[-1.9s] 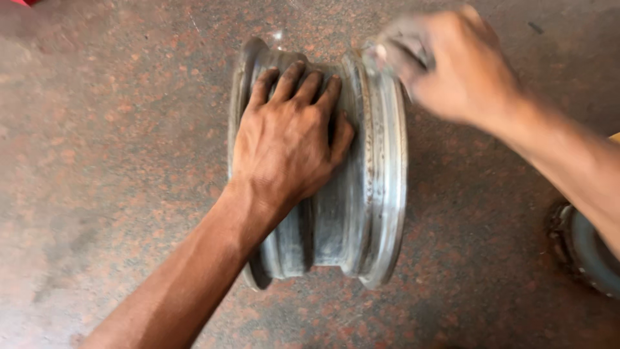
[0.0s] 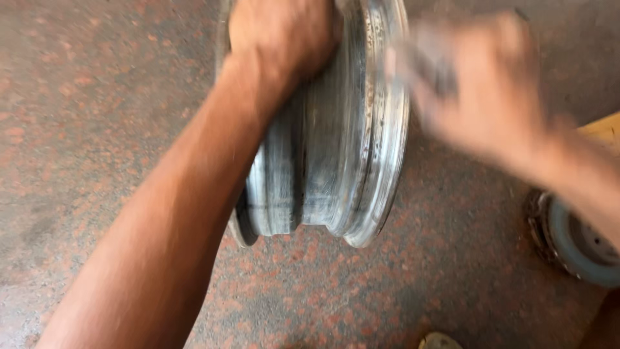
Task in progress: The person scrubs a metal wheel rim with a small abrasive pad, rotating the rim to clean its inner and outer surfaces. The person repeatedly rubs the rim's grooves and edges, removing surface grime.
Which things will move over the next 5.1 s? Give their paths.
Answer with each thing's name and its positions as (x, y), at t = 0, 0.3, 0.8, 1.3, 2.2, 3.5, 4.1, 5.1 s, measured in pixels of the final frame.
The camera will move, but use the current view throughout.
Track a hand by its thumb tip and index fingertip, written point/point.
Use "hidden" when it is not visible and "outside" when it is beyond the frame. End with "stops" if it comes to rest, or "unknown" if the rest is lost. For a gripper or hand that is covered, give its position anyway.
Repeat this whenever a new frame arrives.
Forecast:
metal wheel rim: (315, 111) (328, 103) (333, 105) (330, 104) (318, 96) (317, 100) (365, 138) (350, 110)
small abrasive pad: (399, 66) (389, 102) (407, 44) (423, 66) (393, 33) (370, 109) (434, 124) (442, 62)
left hand: outside/(321, 10) (329, 39)/(319, 16) (326, 29)/(309, 22) (325, 25)/(305, 24) (311, 27)/(298, 18) (254, 90)/(210, 41) (301, 81)/(272, 28) (340, 65)/(328, 26)
right hand: (407, 78)/(407, 67) (400, 108)/(409, 107) (414, 40)/(414, 46) (416, 67)/(413, 71) (389, 48)/(396, 47) (383, 113)/(383, 108) (450, 127)/(436, 121) (431, 47)/(433, 46)

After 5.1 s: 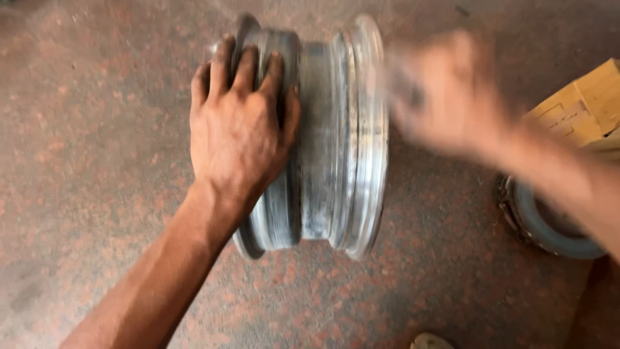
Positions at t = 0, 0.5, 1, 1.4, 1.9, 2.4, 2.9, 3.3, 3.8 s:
metal wheel rim: (308, 138) (310, 138) (309, 133) (320, 139) (319, 130) (322, 131) (319, 138) (320, 135) (314, 140)
small abrasive pad: (386, 80) (381, 88) (376, 34) (376, 44) (396, 87) (382, 43) (391, 128) (395, 64) (374, 34)
left hand: (289, 98)/(271, 62) (297, 91)/(274, 49) (300, 100)/(275, 54) (307, 98)/(278, 55) (311, 92)/(277, 52) (317, 98)/(281, 58) (314, 94)/(279, 51) (310, 88)/(279, 53) (302, 93)/(272, 48)
right hand: (371, 68)/(374, 66) (389, 86)/(386, 84) (381, 55)/(387, 49) (405, 56)/(411, 55) (407, 69)/(425, 70) (397, 74)/(413, 67) (399, 116)/(393, 97) (399, 67)/(393, 62) (387, 41)/(378, 24)

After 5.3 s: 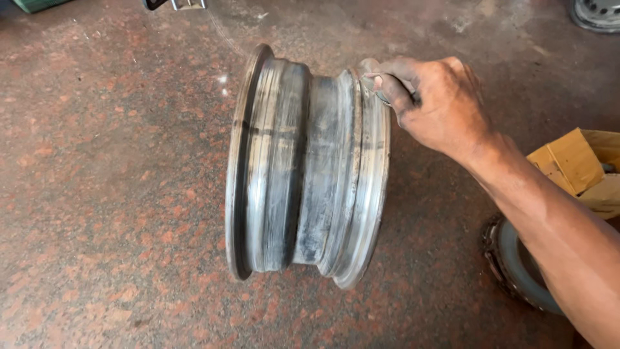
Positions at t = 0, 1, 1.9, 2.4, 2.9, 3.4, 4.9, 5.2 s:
metal wheel rim: (308, 167) (324, 155) (319, 153) (321, 156) (320, 156) (318, 153) (316, 148) (321, 140)
small abrasive pad: (374, 80) (389, 84) (392, 118) (386, 92) (383, 168) (398, 105) (388, 100) (389, 96)
left hand: (297, 141)/(287, 92) (273, 96)/(260, 50) (285, 87)/(263, 48) (286, 87)/(267, 52) (282, 83)/(264, 45) (284, 90)/(263, 46) (287, 80)/(276, 87) (278, 84)/(274, 77)
right hand: (381, 87)/(374, 76) (397, 88)/(408, 84) (388, 111)/(403, 113) (387, 103)/(400, 103) (385, 148)/(378, 136) (397, 113)/(394, 111) (395, 94)/(405, 101) (390, 107)/(397, 108)

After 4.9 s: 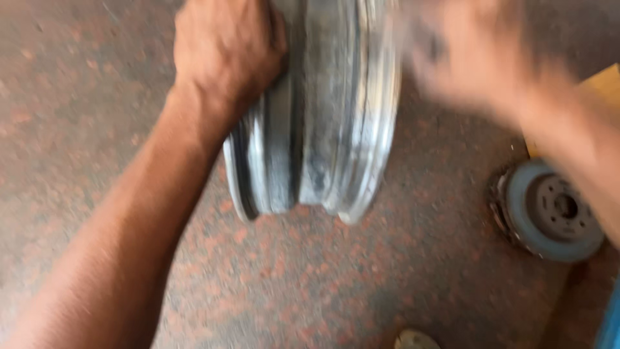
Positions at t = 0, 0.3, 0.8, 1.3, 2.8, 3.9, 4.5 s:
metal wheel rim: (312, 97) (317, 87) (318, 76) (324, 111) (326, 126) stops
small abrasive pad: (397, 34) (399, 28) (406, 68) (386, 15) (396, 21) (397, 99) (409, 95)
left hand: (273, 10)/(260, 21) (263, 17)/(257, 8) (250, 33)/outside (252, 36)/outside (248, 49)/outside (246, 63)/outside (248, 66)/outside
right hand: (406, 26)/(418, 34) (400, 43)/(408, 43) (404, 46)/(415, 44) (392, 24)/(392, 17) (403, 39)/(404, 33) (404, 86)/(407, 74) (401, 99)/(408, 90)

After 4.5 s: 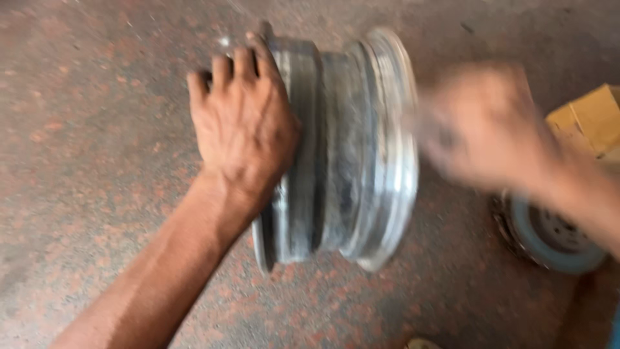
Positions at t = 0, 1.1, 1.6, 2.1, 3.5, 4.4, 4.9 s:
metal wheel rim: (334, 150) (334, 141) (328, 138) (319, 146) (329, 143) (336, 142) (337, 156)
small abrasive pad: (412, 118) (414, 150) (424, 81) (407, 87) (422, 32) (412, 76) (401, 135)
left hand: (261, 94)/(242, 21) (256, 65)/(247, 31) (253, 66)/(244, 21) (252, 72)/(243, 38) (255, 67)/(239, 19) (265, 101)/(247, 31) (272, 83)/(255, 46)
right hand: (404, 122)/(411, 113) (407, 140)/(410, 128) (423, 103)/(421, 95) (401, 91)/(400, 87) (435, 23)/(434, 9) (424, 96)/(407, 79) (414, 123)/(398, 114)

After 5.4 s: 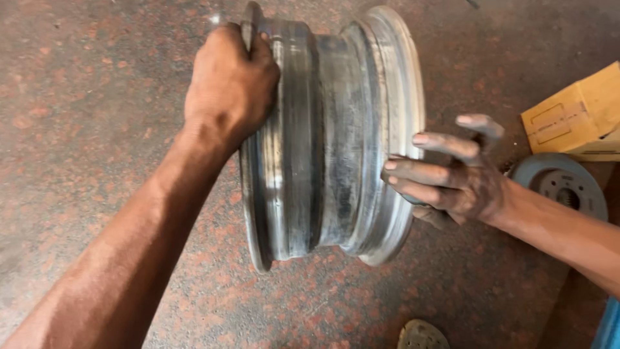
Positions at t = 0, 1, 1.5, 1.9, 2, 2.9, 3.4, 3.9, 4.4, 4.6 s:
metal wheel rim: (331, 138) (321, 137) (335, 148) (335, 144) (332, 140) (318, 158) (323, 150) (324, 129) (317, 142) (332, 140)
small abrasive pad: (401, 180) (397, 53) (399, 121) (407, 148) (396, 37) (395, 105) (390, 165) (398, 97) (391, 115) (392, 59)
left hand: (261, 44)/(251, 66) (269, 25)/(251, 10) (299, 44)/(251, 1) (272, 54)/(242, 2) (266, 61)/(244, 13) (262, 57)/(240, 38) (259, 44)/(248, 54) (265, 55)/(253, 57) (255, 32)/outside (271, 41)/(252, 24)
right hand: (407, 205)/(398, 190) (422, 95)/(389, 66) (448, 168)/(406, 140) (448, 138)/(399, 120) (441, 63)/(392, 52) (430, 113)/(390, 105) (403, 210)/(389, 174) (400, 136)/(388, 92) (402, 128)/(385, 101) (414, 91)/(394, 73)

